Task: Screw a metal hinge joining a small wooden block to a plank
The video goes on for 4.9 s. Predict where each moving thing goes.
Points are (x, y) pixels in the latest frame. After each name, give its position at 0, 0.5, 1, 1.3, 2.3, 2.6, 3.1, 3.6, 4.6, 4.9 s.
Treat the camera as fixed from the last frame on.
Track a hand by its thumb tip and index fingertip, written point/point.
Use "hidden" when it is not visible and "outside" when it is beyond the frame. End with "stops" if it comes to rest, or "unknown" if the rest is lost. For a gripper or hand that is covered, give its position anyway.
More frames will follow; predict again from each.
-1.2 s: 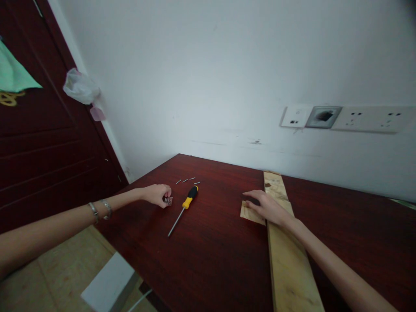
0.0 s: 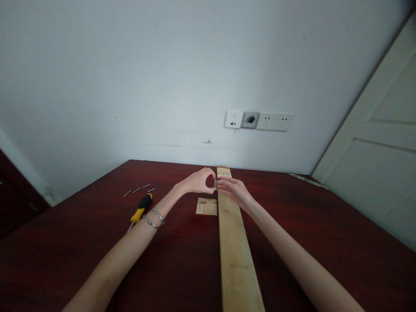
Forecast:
left hand: (213, 190)/(215, 180) (212, 194)/(214, 184) (214, 197)/(217, 185) (215, 196)/(216, 184) (214, 194)/(216, 182) (214, 195)/(217, 183) (215, 195)/(217, 183) (212, 190)/(215, 180) (213, 188)/(215, 175) (213, 179)/(212, 178)
right hand: (221, 182)/(220, 178) (215, 188)/(216, 184) (213, 191)/(215, 188) (215, 188)/(216, 187) (216, 186)/(213, 186) (215, 186)/(213, 188) (214, 185)/(212, 188) (210, 183)/(210, 184) (216, 180)/(216, 181) (215, 179)/(216, 180)

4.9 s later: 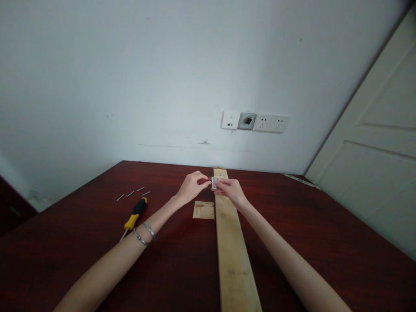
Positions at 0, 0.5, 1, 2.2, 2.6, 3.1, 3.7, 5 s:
left hand: (210, 183)/(210, 181) (211, 180)/(213, 181) (211, 179)/(212, 179) (211, 179)/(212, 179) (212, 177)/(212, 178) (211, 177)/(211, 177) (210, 185)/(212, 170) (207, 193)/(214, 180)
right hand: (213, 182)/(213, 183) (213, 181)/(212, 182) (218, 174)/(216, 176) (218, 176)/(216, 178) (212, 182)/(210, 183) (214, 182)/(212, 184) (214, 182)/(213, 186) (214, 193)/(213, 178)

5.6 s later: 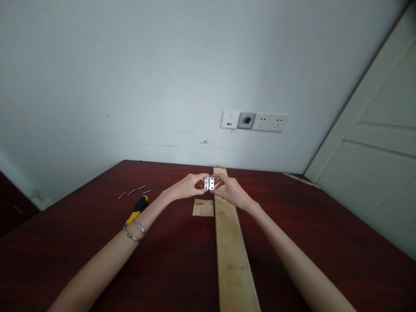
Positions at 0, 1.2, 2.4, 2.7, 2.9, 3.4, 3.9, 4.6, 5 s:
small silver metal hinge: (209, 183) (215, 208) stops
left hand: (206, 191)/(213, 179) (214, 215)/(215, 206) (214, 215)/(215, 206) (214, 215)/(215, 206) (214, 215)/(214, 206) (214, 216)/(215, 206) (213, 218)/(215, 205) (211, 221)/(213, 206) (211, 221)/(213, 205)
right hand: (212, 192)/(210, 178) (218, 215)/(217, 203) stops

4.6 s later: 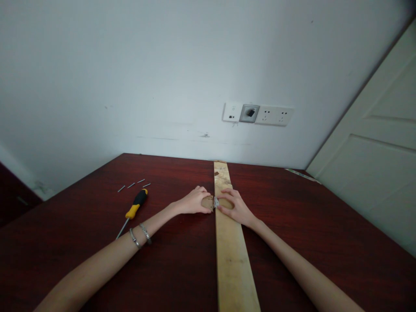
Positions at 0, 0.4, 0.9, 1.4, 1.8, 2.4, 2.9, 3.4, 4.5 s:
silver screw: (122, 188) (122, 188) (122, 188) (122, 188) (122, 188) (122, 188) (119, 189) (116, 190) (212, 185)
left hand: (211, 215)/(213, 200) (211, 215)/(213, 199) (211, 215)/(213, 198) (211, 215)/(213, 198) (211, 215)/(214, 198) (195, 184)/(200, 180) (126, 185)/(123, 186) (122, 190)/(119, 191) (212, 186)/(211, 186)
right hand: (219, 207)/(217, 199) (219, 207)/(217, 199) (219, 207)/(217, 198) (219, 207)/(217, 198) (220, 204)/(218, 197) (226, 197)/(222, 193) (227, 196)/(225, 194) stops

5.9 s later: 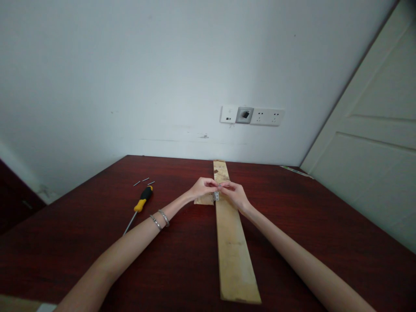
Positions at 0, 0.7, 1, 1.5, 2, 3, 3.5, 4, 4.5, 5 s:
silver screw: (136, 183) (136, 183) (136, 183) (136, 183) (136, 183) (136, 183) (137, 182) (148, 176) (210, 177) (212, 180)
left hand: (220, 190)/(219, 188) (211, 177)/(211, 177) (210, 177)/(211, 177) (210, 177)/(211, 178) (210, 178)/(211, 179) (152, 171)/(154, 170) (135, 185)/(134, 185) (147, 178)/(146, 180) (209, 180)/(208, 182) (213, 184)/(212, 185)
right hand: (219, 188)/(219, 188) (217, 189)/(217, 189) (217, 190)/(218, 189) (217, 191)/(218, 190) (218, 192)/(217, 190) (229, 178)/(227, 178) (227, 181)/(224, 181) (227, 181)/(223, 181) (221, 181)/(218, 181) (215, 182)/(212, 182)

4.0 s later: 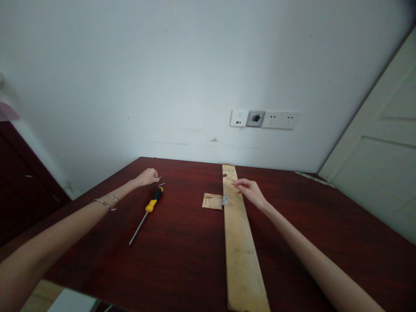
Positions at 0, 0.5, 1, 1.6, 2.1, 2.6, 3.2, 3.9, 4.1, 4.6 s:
silver screw: (159, 178) (219, 182) (222, 185) (227, 194) (227, 199) (227, 199) (227, 201) (227, 201) (227, 200) hidden
left hand: (158, 180)/(157, 182) (218, 185)/(217, 186) (222, 188)/(221, 190) (214, 182)/(216, 180) (212, 181)/(214, 180) (213, 182)/(215, 181) (213, 182)/(215, 181) (214, 182)/(216, 182) (205, 177)/(207, 175) (156, 180)/(156, 179)
right hand: (237, 186)/(233, 186) (230, 185)/(227, 186) (224, 187)/(221, 186) (227, 194)/(227, 195) (226, 200)/(226, 200) (227, 201)/(226, 200) (226, 203)/(226, 203) (227, 205)/(225, 202) (228, 202)/(226, 201) (231, 201)/(228, 200)

